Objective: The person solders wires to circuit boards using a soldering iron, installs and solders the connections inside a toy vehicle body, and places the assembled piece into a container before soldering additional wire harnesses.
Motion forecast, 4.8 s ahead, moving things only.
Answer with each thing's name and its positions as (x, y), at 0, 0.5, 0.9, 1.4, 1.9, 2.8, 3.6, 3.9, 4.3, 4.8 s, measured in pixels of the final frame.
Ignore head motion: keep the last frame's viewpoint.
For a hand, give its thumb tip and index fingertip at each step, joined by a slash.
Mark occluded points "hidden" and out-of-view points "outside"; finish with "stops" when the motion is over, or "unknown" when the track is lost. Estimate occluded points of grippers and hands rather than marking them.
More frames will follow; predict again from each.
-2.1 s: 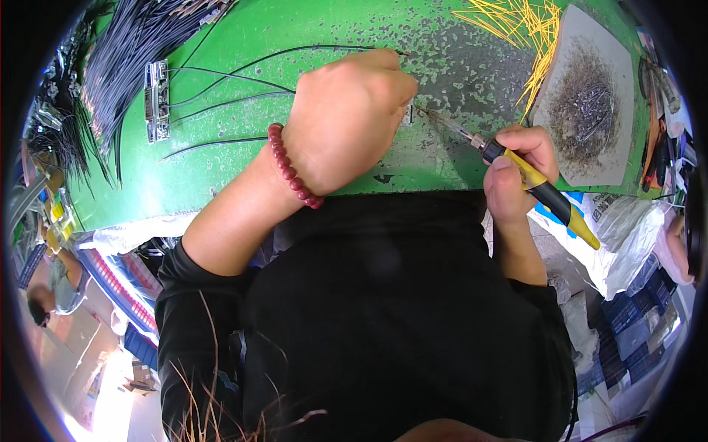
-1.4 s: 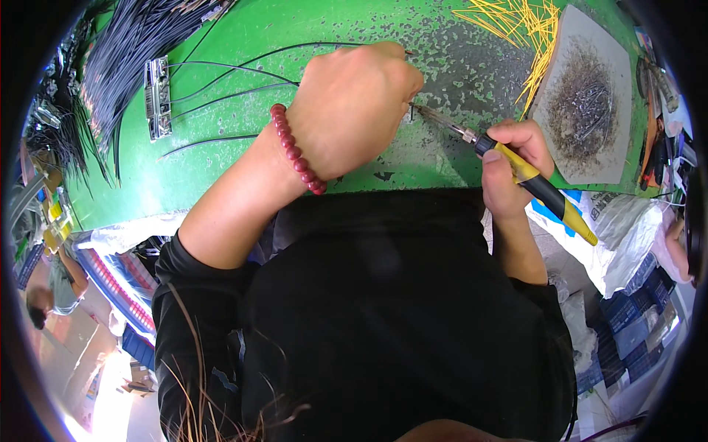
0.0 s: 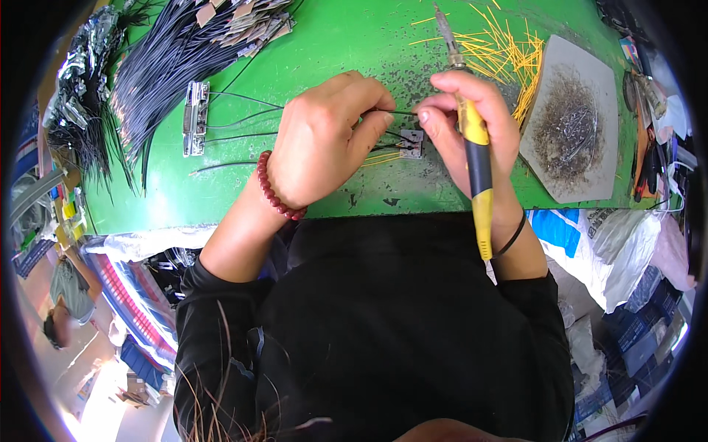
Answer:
yellow and black soldering iron: (473, 141) (432, 150) (436, 152) (432, 155) (477, 117) (469, 144) (491, 152) (477, 156) (469, 156) (461, 166)
small circuit board with leads: (412, 144) (406, 142) (407, 139) (408, 140) (396, 146) stops
left hand: (381, 115)/(380, 108) (355, 88)/(353, 82) outside (344, 14)/(332, 21) (356, 113)/(354, 106) (392, 133)/(388, 123) (390, 141)/(386, 139) (390, 144)/(386, 143) (390, 146)/(383, 144) (378, 133)/(370, 138)
right hand: (421, 110)/(432, 81) (409, 151)/(402, 124) (413, 152)/(406, 122) (406, 150)/(404, 123) (417, 89)/(441, 49) (415, 128)/(429, 95) (438, 129)/(457, 102) (426, 133)/(438, 105) (421, 130)/(426, 110) (413, 149)/(421, 127)

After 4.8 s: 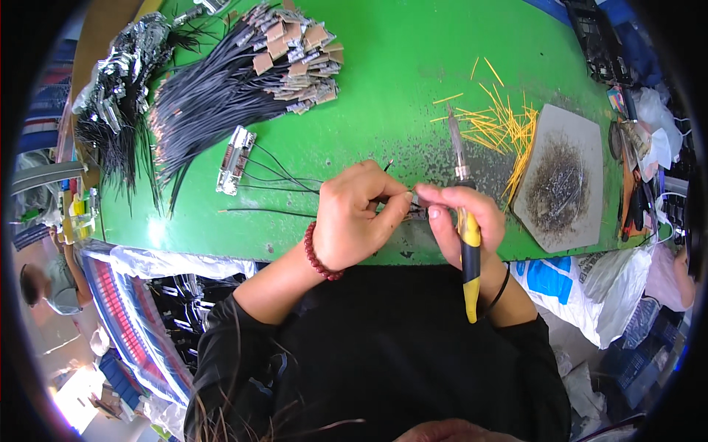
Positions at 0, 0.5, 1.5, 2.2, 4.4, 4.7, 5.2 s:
yellow and black soldering iron: (468, 223) (462, 222) (431, 207) (535, 237) (462, 213) (586, 259) (577, 276)
black wire harness with silver housing: (236, 160) (234, 158) (230, 160) (230, 158) (224, 160) stops
small circuit board with leads: (418, 208) (418, 208) (412, 202) (405, 193) stops
left hand: (404, 195)/(399, 199) (396, 188)/(392, 192) (399, 211)/(399, 205) (399, 197)/(398, 195) (400, 189)/(396, 185) (390, 190)/(387, 188) (388, 188)/(384, 185)
right hand: (431, 209)/(440, 192) (423, 202)/(433, 186) (414, 206)/(399, 193) (533, 243)/(524, 199) (431, 198)/(437, 169) (586, 246)/(579, 227) (571, 250)/(576, 247)

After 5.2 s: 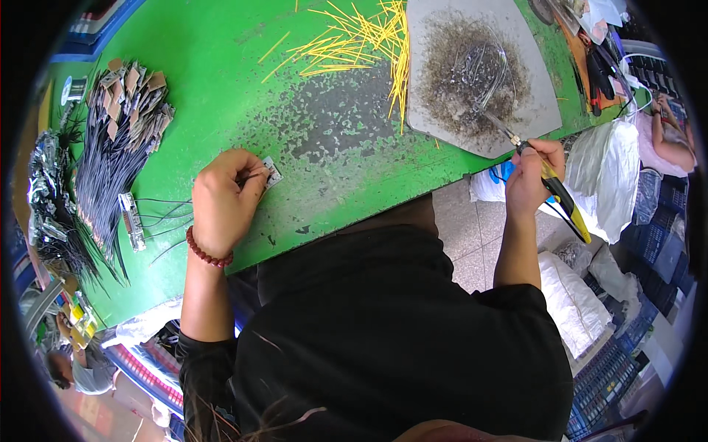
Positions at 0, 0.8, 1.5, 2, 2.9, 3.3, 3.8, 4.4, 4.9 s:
yellow and black soldering iron: (545, 177) (478, 165) (375, 167) (379, 161) (282, 180) (292, 166) (287, 168) (299, 166) (301, 159)
black wire harness with silver housing: (132, 221) (128, 222) (127, 224) (126, 224) (116, 232) stops
left hand: (261, 173)/(255, 172) (266, 167)/(261, 167) (267, 171)/(264, 167) (266, 171)/(263, 168) (246, 185)/(246, 168) (236, 189)/(230, 182) (239, 189)/(233, 187) (239, 187)/(236, 189) (235, 191)/(230, 194)
right hand: (526, 148)/(531, 142) (448, 149)/(456, 137) (334, 172)/(346, 153) (343, 167)/(356, 144) (259, 182)/(230, 180) (261, 177)/(242, 145) (256, 181)/(238, 143) (260, 171)/(248, 142) (283, 156)/(254, 153)

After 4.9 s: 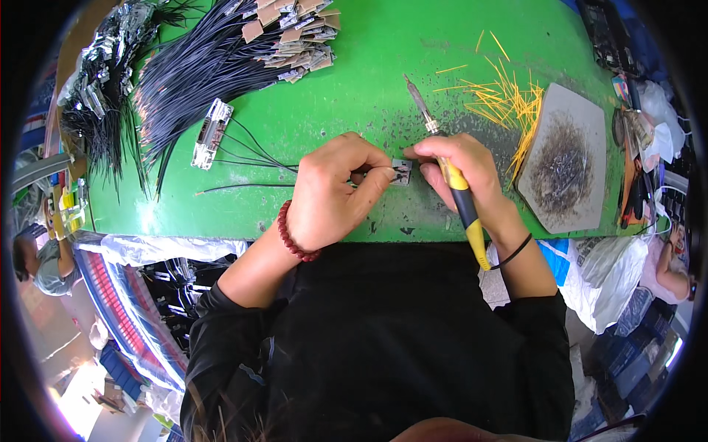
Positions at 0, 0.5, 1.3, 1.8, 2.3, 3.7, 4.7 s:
yellow and black soldering iron: (451, 175) (455, 172) (445, 177) (420, 185) (506, 219) (486, 223) (482, 220)
black wire harness with silver housing: (211, 134) (215, 134) (217, 134) (220, 135) (223, 135) stops
right hand: (428, 161)/(419, 148) (407, 170)/(421, 136) (423, 175)/(411, 158) (407, 173)/(398, 155) (493, 207)/(483, 173) (455, 210)/(464, 196) (454, 210)/(462, 196)

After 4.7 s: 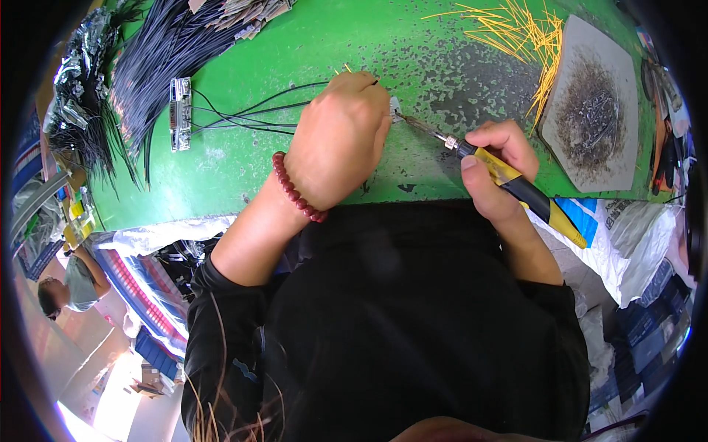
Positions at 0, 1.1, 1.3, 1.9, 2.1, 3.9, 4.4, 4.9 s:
yellow and black soldering iron: (499, 173) (438, 91) (448, 86) (467, 135) (454, 131) (508, 173) (500, 171) (509, 173)
right hand: (462, 161)/(472, 143) (389, 77)/(382, 39) (416, 69)/(396, 43) (422, 110)/(427, 80) (414, 105)/(412, 75) (467, 156)/(478, 138) (458, 157)/(468, 139) (470, 158)/(480, 139)

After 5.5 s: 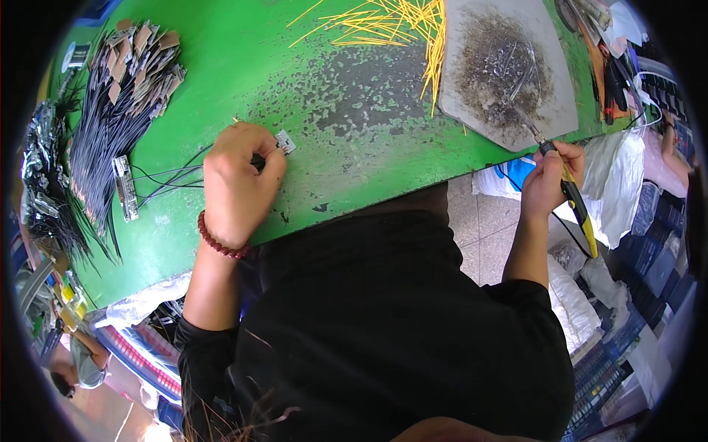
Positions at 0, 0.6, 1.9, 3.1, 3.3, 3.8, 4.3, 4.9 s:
yellow and black soldering iron: (562, 177) (561, 169) (410, 161) (402, 157) (401, 157) (397, 158) (406, 158) (408, 146)
right hand: (546, 150)/(554, 145) (548, 146)/(554, 142) (372, 161)/(387, 137) (363, 161)/(373, 136) (364, 161)/(372, 136) (359, 162)/(365, 138) (368, 158)/(380, 132) (370, 146)/(380, 120)

